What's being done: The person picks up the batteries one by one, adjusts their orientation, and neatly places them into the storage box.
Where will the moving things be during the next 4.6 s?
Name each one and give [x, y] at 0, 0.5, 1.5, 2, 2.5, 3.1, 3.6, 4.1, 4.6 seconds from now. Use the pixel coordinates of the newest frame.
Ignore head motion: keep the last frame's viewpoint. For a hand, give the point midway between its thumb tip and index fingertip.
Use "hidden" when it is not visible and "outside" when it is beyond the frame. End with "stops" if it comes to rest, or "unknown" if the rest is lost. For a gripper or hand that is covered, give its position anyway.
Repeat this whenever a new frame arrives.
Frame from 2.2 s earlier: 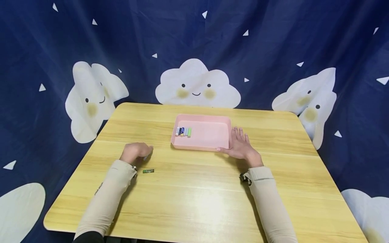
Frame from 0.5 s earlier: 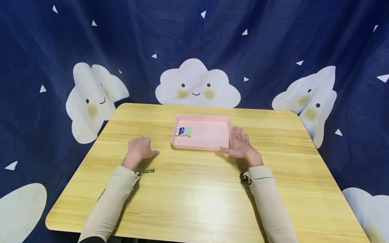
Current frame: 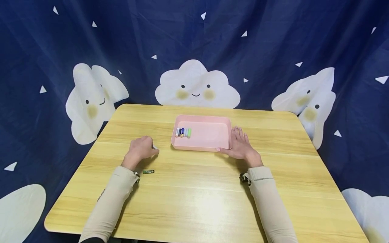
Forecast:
pale blue-white battery: [154, 146] [164, 135] [185, 125] [191, 127] [191, 131] stops
left hand: [152, 152] [163, 136] [184, 126] [189, 128] [190, 132] [191, 134] [189, 136] [188, 128] [169, 131]

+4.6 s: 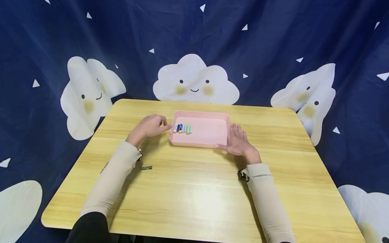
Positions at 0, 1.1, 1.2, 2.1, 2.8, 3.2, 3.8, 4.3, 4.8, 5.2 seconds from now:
dark green and black battery: [146, 167] [146, 167] [147, 167] [162, 165] [179, 141] [186, 129] [192, 127] stops
left hand: [167, 128] [144, 165] [145, 166] [161, 168] [178, 142] [184, 131] [190, 129] stops

